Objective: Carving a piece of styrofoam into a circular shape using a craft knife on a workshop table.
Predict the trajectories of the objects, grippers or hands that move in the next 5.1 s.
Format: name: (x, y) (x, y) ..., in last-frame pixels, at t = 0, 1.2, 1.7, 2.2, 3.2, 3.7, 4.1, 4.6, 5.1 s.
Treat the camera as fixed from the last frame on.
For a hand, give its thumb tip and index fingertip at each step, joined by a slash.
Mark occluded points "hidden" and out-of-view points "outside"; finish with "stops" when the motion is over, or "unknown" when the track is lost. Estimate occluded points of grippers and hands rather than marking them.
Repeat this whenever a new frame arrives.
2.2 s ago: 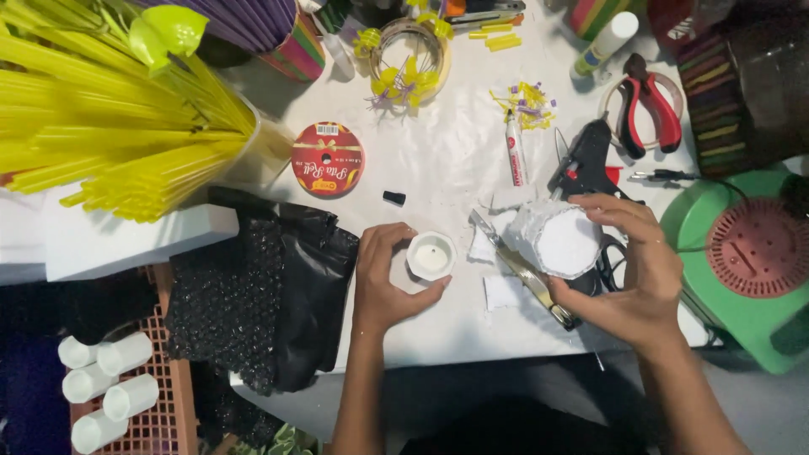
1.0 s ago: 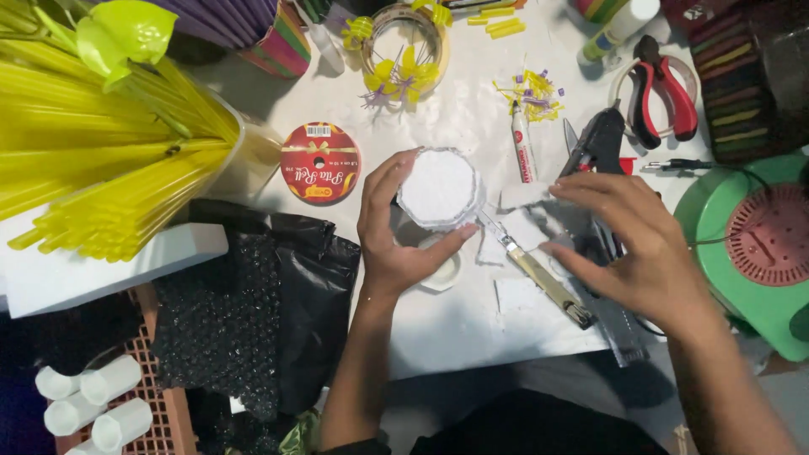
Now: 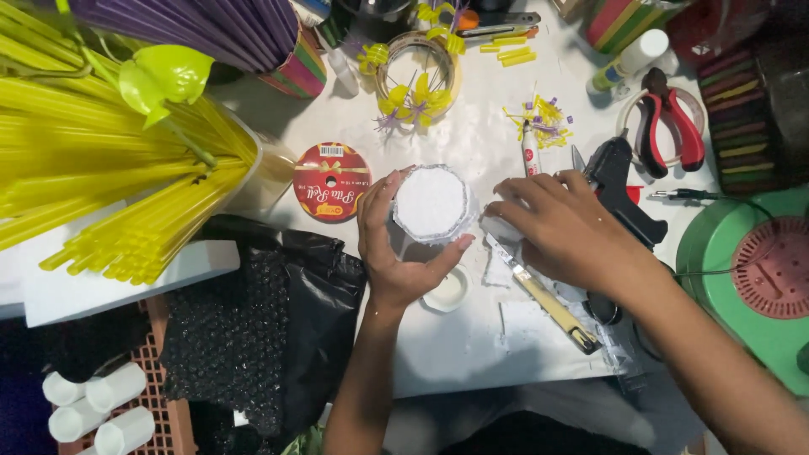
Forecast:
white faceted container with styrofoam plug: (432, 205) (422, 204) (417, 203) (416, 203) (409, 203) (414, 202) stops
oblong styrofoam offcut: (501, 226) (470, 169) (470, 169) (470, 169) (445, 144) (449, 157) stops
small styrofoam offcut: (497, 270) (502, 250) (498, 220) (479, 186) (450, 138) stops
left hand: (468, 234)/(394, 188) (462, 229)/(378, 187) (457, 228)/(373, 186) (457, 236)/(369, 184) (447, 239)/(356, 190) (452, 228)/(364, 188) stops
right hand: (534, 235)/(494, 210) (535, 273)/(490, 255) (499, 250)/(489, 205) (485, 203)/(466, 171) (447, 162)/(441, 123) (578, 281)/(568, 244) (573, 286)/(568, 253) (516, 334)/(515, 322) (568, 287)/(527, 255)

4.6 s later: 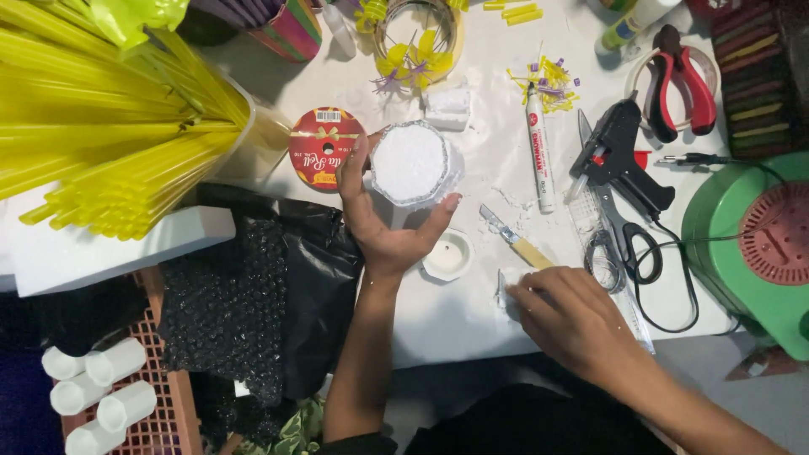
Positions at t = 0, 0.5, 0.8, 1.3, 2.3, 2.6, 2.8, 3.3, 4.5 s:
right hand: (514, 304)/(514, 292) (567, 257)/(526, 224) (546, 252)/(551, 234) (542, 238)/(550, 231) (539, 287)/(532, 279) (532, 288)/(522, 273) (532, 301)/(520, 272) (532, 288)/(527, 275) (515, 303)/(516, 276)

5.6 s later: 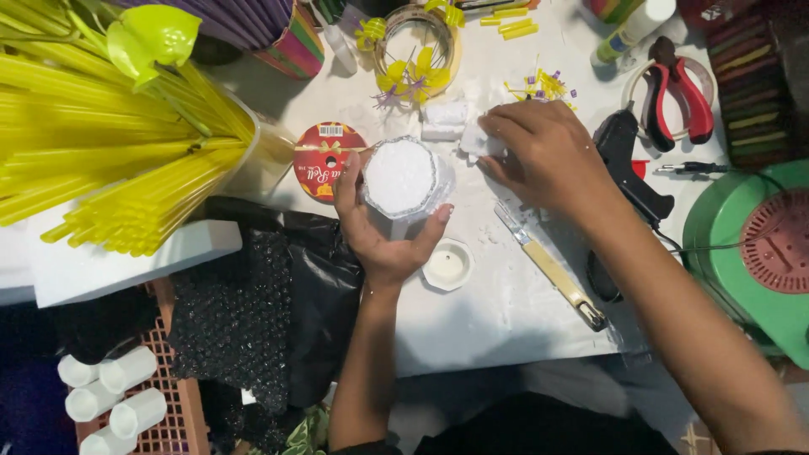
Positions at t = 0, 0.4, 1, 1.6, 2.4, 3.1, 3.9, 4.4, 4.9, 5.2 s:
white faceted container with styrofoam plug: (404, 179) (404, 179) (412, 181) (408, 181) (409, 180) (417, 182) (451, 186) (410, 173) (416, 180) (426, 182)
left hand: (446, 212)/(351, 164) (445, 211)/(352, 165) (449, 208)/(358, 162) (449, 212)/(359, 161) (449, 203)/(362, 165) (453, 202)/(368, 163) (466, 220)/(395, 151) (440, 200)/(352, 153) (443, 206)/(367, 152) (448, 212)/(398, 160)
right hand: (489, 158)/(485, 128) (502, 171)/(492, 125) (502, 235)/(514, 234) (525, 203)/(512, 195) (520, 161)/(519, 157) (493, 128)/(482, 112) (485, 207)/(486, 169) (498, 168)/(496, 146) (500, 172)/(492, 142) (502, 182)/(513, 126)

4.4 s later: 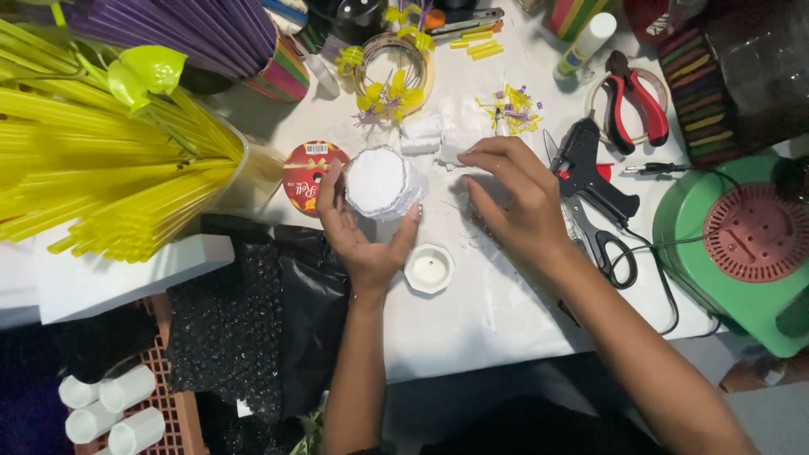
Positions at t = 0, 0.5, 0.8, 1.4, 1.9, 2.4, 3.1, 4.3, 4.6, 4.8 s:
white faceted container with styrofoam plug: (382, 183) (388, 188) (396, 189) (437, 211) (452, 228) (487, 233) (492, 311) (489, 316) stops
left hand: (416, 208)/(332, 169) (418, 214)/(344, 167) (423, 218)/(373, 172) (460, 245)/(393, 186) (474, 245)/(415, 201) (482, 270)/(463, 209) (445, 234)/(450, 210) (444, 171)/(456, 174) (450, 191)/(457, 170) (463, 186)/(464, 155)
right hand: (467, 176)/(463, 156) (469, 180)/(459, 153) (470, 188)/(473, 137) (436, 242)/(464, 174) (453, 252)/(475, 199) (498, 257)/(499, 197) (524, 314)/(485, 276) (454, 222)/(436, 209) (466, 206)/(436, 167) (520, 196)/(494, 147)

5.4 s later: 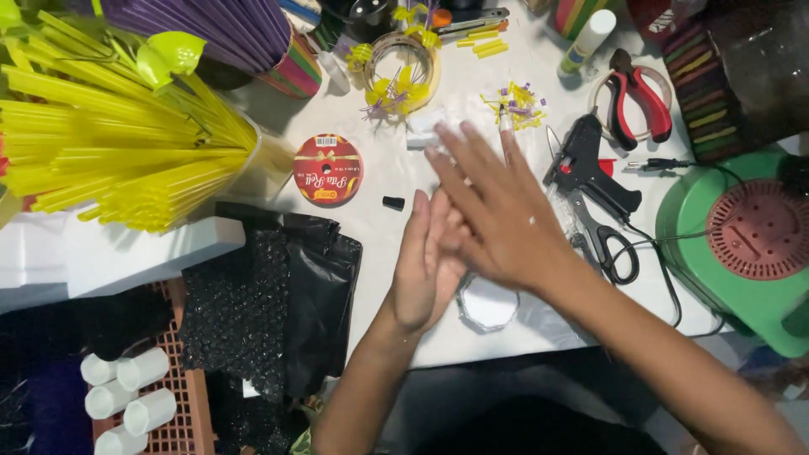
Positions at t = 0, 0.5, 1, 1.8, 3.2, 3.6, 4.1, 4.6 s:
left hand: (422, 195)/(473, 163) (495, 212)/(505, 173) (451, 194)/(448, 148) (495, 171)/(478, 130) (486, 242)/(495, 223) (461, 237)/(484, 204) (510, 246)/(510, 229) (482, 212)/(468, 238)
right hand: (439, 238)/(426, 150) (492, 224)/(473, 201) (496, 218)/(481, 137) (481, 330)/(463, 226) (499, 240)/(468, 165) (529, 274)/(510, 155) (484, 253)/(520, 123) (491, 215)/(512, 133)

